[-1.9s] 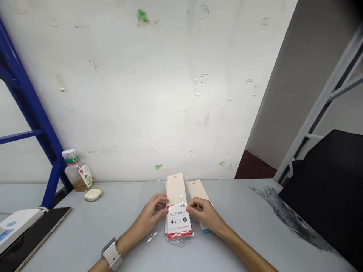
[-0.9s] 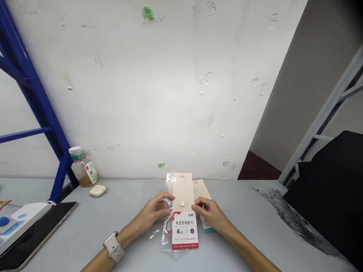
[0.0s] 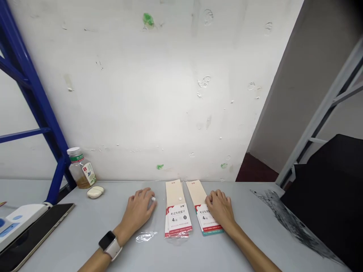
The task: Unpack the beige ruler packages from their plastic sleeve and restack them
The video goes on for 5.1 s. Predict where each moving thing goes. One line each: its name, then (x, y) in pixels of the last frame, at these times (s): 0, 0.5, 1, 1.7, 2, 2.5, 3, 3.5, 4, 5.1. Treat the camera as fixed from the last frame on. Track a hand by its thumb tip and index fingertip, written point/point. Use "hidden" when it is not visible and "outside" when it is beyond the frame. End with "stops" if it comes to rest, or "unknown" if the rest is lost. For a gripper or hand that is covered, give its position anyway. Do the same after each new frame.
beige ruler card with red and white label: (177, 205) (177, 205) (177, 205) (177, 205) (177, 205) (178, 202) (182, 206) (195, 202) (191, 204) (202, 204)
clear plastic sleeve: (177, 208) (177, 208) (177, 208) (177, 208) (177, 208) (179, 203) (177, 209) (183, 206) (171, 208) (150, 210)
left hand: (153, 200)/(154, 198) (157, 204)/(158, 199) (155, 200)/(155, 199) (157, 201)/(157, 193) (170, 216)/(172, 210) (169, 201)/(170, 199) (169, 206)/(168, 198) (162, 196)/(164, 192) (164, 201)/(162, 185) (147, 198)/(151, 197)
right hand: (210, 197)/(210, 203) (197, 203)/(196, 194) (199, 211)/(198, 194) (202, 214)/(197, 198) (188, 213)/(186, 211) (188, 209)/(187, 211) (193, 202)/(195, 210) (200, 196)/(202, 204) (196, 199)/(201, 208) (208, 200)/(203, 192)

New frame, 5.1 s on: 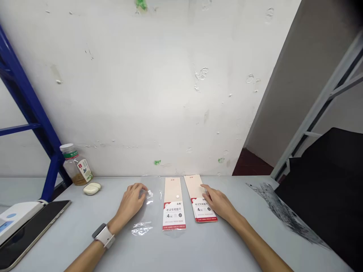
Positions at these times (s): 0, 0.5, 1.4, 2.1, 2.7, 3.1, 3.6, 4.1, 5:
beige ruler card with red and white label: (173, 202) (173, 202) (170, 203) (172, 202) (169, 198) (181, 197) (181, 204) (201, 196) (196, 199)
clear plastic sleeve: (173, 205) (173, 205) (171, 205) (172, 205) (170, 201) (177, 201) (169, 209) (143, 206) (162, 205)
left hand: (144, 194)/(148, 193) (160, 201)/(164, 196) (165, 208)/(168, 206) (167, 209)/(167, 203) (165, 198)/(161, 194) (161, 196)/(162, 193) (164, 199)/(165, 195) (141, 185)/(143, 186) (154, 201)/(158, 194)
right hand: (205, 194)/(200, 187) (193, 198)/(187, 201) (181, 209)/(178, 206) (179, 211)/(177, 212) (180, 203)/(177, 205) (191, 194)/(191, 186) (187, 200)/(191, 204) (207, 190)/(207, 196) (201, 193)/(200, 189)

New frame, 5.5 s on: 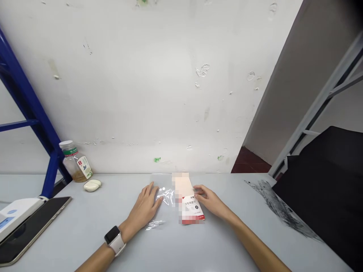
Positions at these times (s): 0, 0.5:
left hand: (162, 196)/(160, 190) (152, 196)/(153, 182)
right hand: (195, 195)/(193, 189) (197, 202)/(195, 184)

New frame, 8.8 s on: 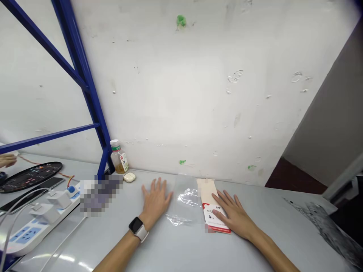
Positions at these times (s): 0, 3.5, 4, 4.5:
left hand: (170, 192)/(166, 181) (104, 193)/(108, 182) (105, 190)/(109, 183) unknown

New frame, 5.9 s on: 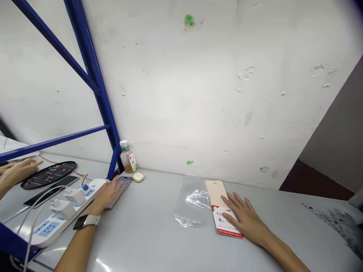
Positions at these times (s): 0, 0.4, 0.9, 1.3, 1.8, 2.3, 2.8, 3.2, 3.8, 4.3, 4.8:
beige ruler card with red and white label: (221, 208) (221, 208) (221, 208) (222, 205) (222, 207) (228, 205) (217, 214) (209, 217) (209, 217) (201, 216) (198, 211)
clear plastic sleeve: (193, 202) (193, 202) (196, 201) (194, 204) (194, 208) (195, 211) (196, 215) (196, 216) (199, 218) (200, 219) (200, 213)
left hand: (123, 181)/(119, 176) (182, 203)/(185, 193) (191, 202)/(198, 193) (196, 197)/(198, 197) (194, 198)/(197, 199) (196, 196)/(199, 199) (201, 203)/(205, 207) (204, 207)/(208, 209) (204, 207)/(208, 209) (209, 211)/(212, 214) (203, 201)/(205, 202)

